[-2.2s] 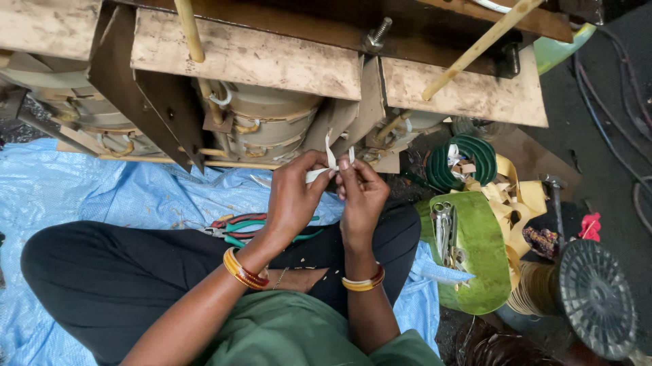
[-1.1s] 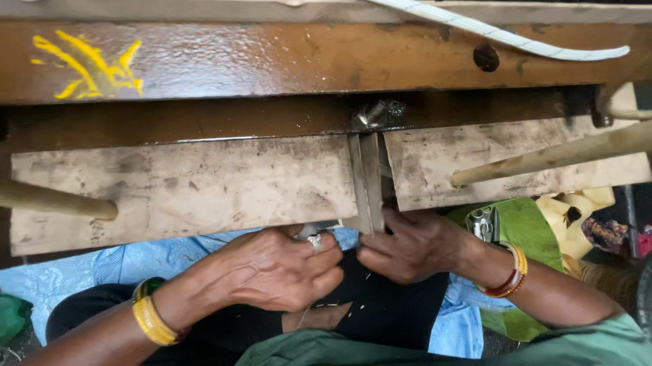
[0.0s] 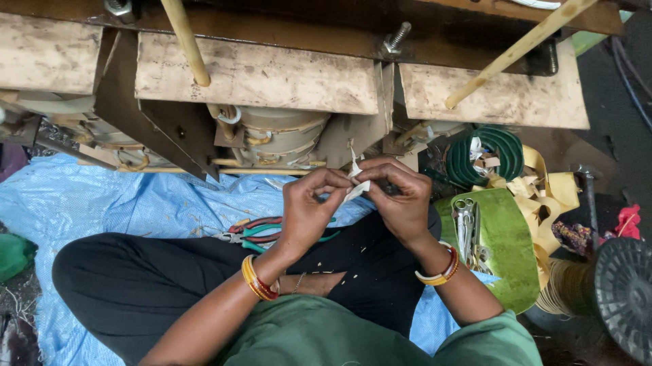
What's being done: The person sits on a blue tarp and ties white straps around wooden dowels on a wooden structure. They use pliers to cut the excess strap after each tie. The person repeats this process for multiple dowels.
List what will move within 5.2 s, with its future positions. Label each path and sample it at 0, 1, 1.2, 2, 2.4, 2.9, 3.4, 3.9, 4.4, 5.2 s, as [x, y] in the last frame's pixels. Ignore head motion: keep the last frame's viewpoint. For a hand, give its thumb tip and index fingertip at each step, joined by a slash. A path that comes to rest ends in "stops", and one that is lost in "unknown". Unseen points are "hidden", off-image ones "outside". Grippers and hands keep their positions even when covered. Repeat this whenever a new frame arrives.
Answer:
white cloth strap: [357, 189] [357, 196] [337, 218] [335, 160] [353, 155] [346, 160] [332, 197] [330, 218] [329, 213] [298, 212]
teal-handled cutting pliers: [251, 237] [251, 237] [251, 237] [251, 237] [250, 240] [376, 219] [366, 183] [371, 180] [374, 174] [410, 168]
left hand: [349, 184]/[349, 178] [334, 182]/[329, 174] [355, 195]/[356, 184] [358, 173]/[333, 152] [357, 152]/[347, 151] [342, 168]/[342, 153] [346, 168]/[353, 180] [349, 170]/[351, 183] [351, 166]/[351, 177] [310, 205]/[315, 203]
right hand: [368, 183]/[363, 176] [380, 193]/[376, 192] [356, 215]/[352, 211] [258, 275]/[248, 258] [263, 274]/[255, 257] [358, 230]/[357, 223] [356, 190]/[358, 170] [362, 187]/[368, 175] [363, 181]/[369, 162] [400, 196]/[397, 183]

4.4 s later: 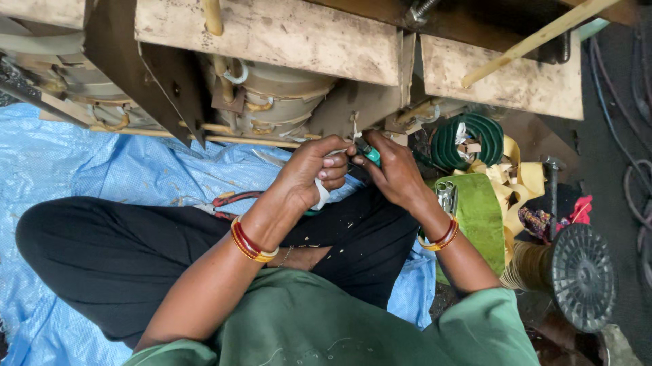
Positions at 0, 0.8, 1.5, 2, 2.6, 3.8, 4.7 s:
white cloth strap: [322, 189] [288, 187] [337, 207] [398, 166] [353, 199] [391, 135] [373, 155]
teal-handled cutting pliers: [370, 154] [406, 149] [356, 269] stops
left hand: [347, 144]/[346, 154] [301, 180]/[305, 178] [342, 196]/[345, 197] [406, 122]/[394, 88] [369, 120]/[379, 96] [364, 151]/[368, 121] [368, 140]/[377, 142]
right hand: [357, 159]/[364, 140] [394, 177]/[392, 164] [349, 214]/[345, 202] [407, 173]/[409, 174] [391, 123]/[395, 112] [389, 136]/[392, 125] [386, 148]/[384, 144]

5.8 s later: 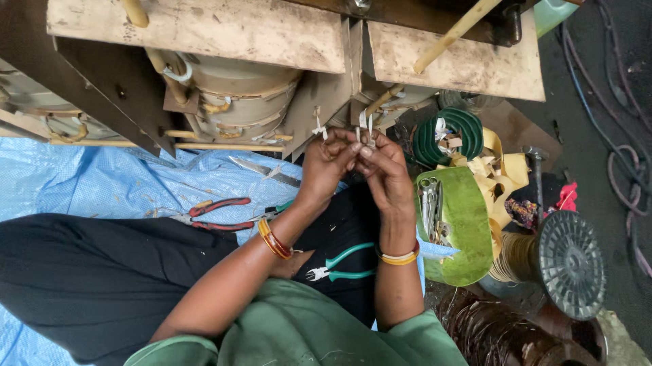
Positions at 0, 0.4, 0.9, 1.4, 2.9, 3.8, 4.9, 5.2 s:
white cloth strap: [364, 135] [360, 136] [358, 131] [354, 146] [368, 160] [293, 191] [350, 192] [349, 193]
teal-handled cutting pliers: [339, 267] [339, 267] [339, 267] [339, 267] [339, 267] [337, 272] [390, 152] [387, 158]
left hand: [358, 142]/[358, 140] [341, 151]/[351, 136] [340, 144]/[339, 142] [360, 164]/[354, 154] [348, 161]/[344, 158] [370, 131]/[357, 128] [360, 143]/[363, 154] [357, 148]/[357, 157]
right hand: [366, 147]/[362, 142] [369, 143]/[360, 158] [378, 127]/[373, 135] [367, 152]/[356, 139] [384, 143]/[377, 143] [332, 286]/[336, 257] [382, 160]/[384, 141] [375, 169]/[373, 161]

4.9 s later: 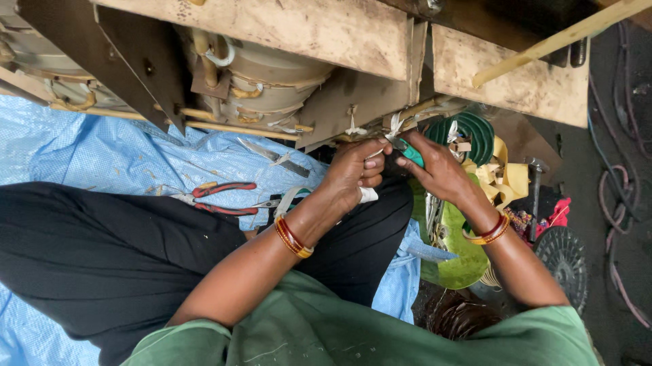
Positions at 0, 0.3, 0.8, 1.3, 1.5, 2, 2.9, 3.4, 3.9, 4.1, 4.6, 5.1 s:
white cloth strap: [365, 191] [362, 191] [376, 197] [474, 192] [401, 138] [486, 134] [448, 69] [428, 121] [431, 140] [425, 135] [438, 99] [457, 105]
teal-handled cutting pliers: [409, 154] [404, 159] [340, 281] stops
left hand: [382, 142]/[383, 153] [376, 146]/[375, 155] [380, 196]/[387, 191] [331, 89]/[340, 66] [476, 13]/outside [400, 146]/[404, 139] [410, 78]/[400, 44] [415, 99]/[424, 106] [434, 115]/[438, 124] [435, 105]/[437, 112] [429, 108]/[430, 110] [454, 114]/[443, 114]
right hand: [399, 161]/[403, 141] [391, 169]/[390, 160] [357, 247]/[368, 195] [585, 108]/[592, 107] [508, 7]/[521, 4] [467, 119]/[462, 110] [428, 85]/[434, 85] [450, 103]/[452, 99] [451, 147]/[482, 137] [438, 150]/[445, 144] [457, 114]/[445, 111] [474, 117]/[472, 119]

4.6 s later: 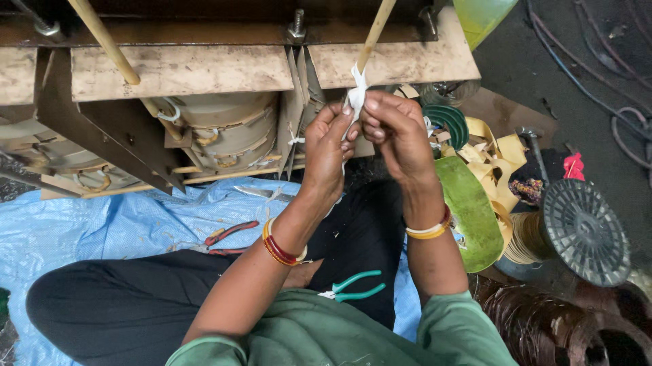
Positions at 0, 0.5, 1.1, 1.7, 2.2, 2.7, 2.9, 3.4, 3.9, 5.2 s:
white cloth strap: [356, 100] [366, 98] [370, 75] [362, 113] [363, 108] [365, 125] [367, 85] [358, 124] [360, 133] [349, 109]
teal-handled cutting pliers: [349, 290] [349, 290] [349, 290] [349, 290] [349, 290] [349, 290] [349, 290] [349, 290] [349, 290] [362, 253]
left hand: [352, 108]/[356, 110] [365, 105]/[358, 108] [338, 121]/[337, 121] [367, 131]/[360, 123] [373, 147]/[367, 138] [351, 117]/[351, 107] [345, 109]/[351, 77] [348, 126]/[349, 107] [340, 142]/[341, 139] [360, 99]/[369, 95]
right hand: [373, 105]/[364, 106] [383, 102]/[384, 105] [410, 23]/[399, 40] [372, 119]/[352, 99] [382, 101]/[378, 82] [382, 116]/[368, 98] [377, 110]/[365, 98] [363, 129]/[367, 124] [374, 110]/[379, 114] [370, 266]/[368, 253]

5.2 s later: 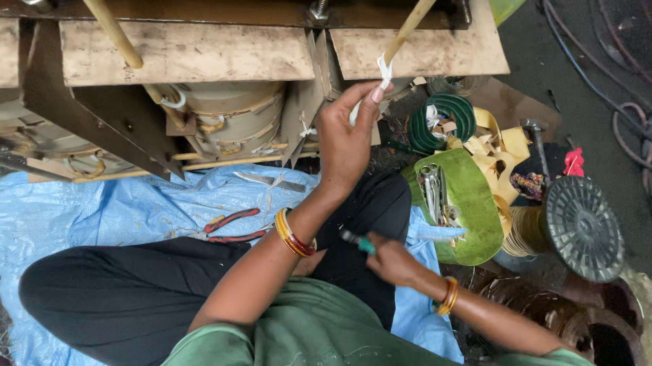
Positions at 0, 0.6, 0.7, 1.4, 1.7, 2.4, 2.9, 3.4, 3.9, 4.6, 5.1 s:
white cloth strap: [367, 100] [383, 91] [384, 93] [369, 125] [304, 206] [267, 212] [281, 224] [302, 164] [294, 163] [302, 166] [294, 167]
teal-handled cutting pliers: [365, 245] [411, 110] [411, 111] [403, 133] [356, 252] [350, 280] stops
left hand: [380, 90]/[389, 86] [378, 101]/[391, 115] [378, 100]/[392, 114] [364, 129]/[369, 143] [309, 184]/[315, 193] [268, 196]/[267, 188] [311, 154]/[309, 139] [295, 187]/[291, 185] [278, 154]/[275, 154] [274, 147]/[274, 149] [290, 169]/[290, 154]
right hand: [371, 257]/[369, 243] [403, 126]/[401, 101] [402, 128]/[400, 102] [394, 153]/[393, 154] [358, 265]/[362, 251] [272, 219]/[266, 214] [298, 153]/[301, 143] [306, 162]/[298, 170] [280, 159]/[275, 157] [311, 166]/[310, 158] [291, 164]/[291, 155]

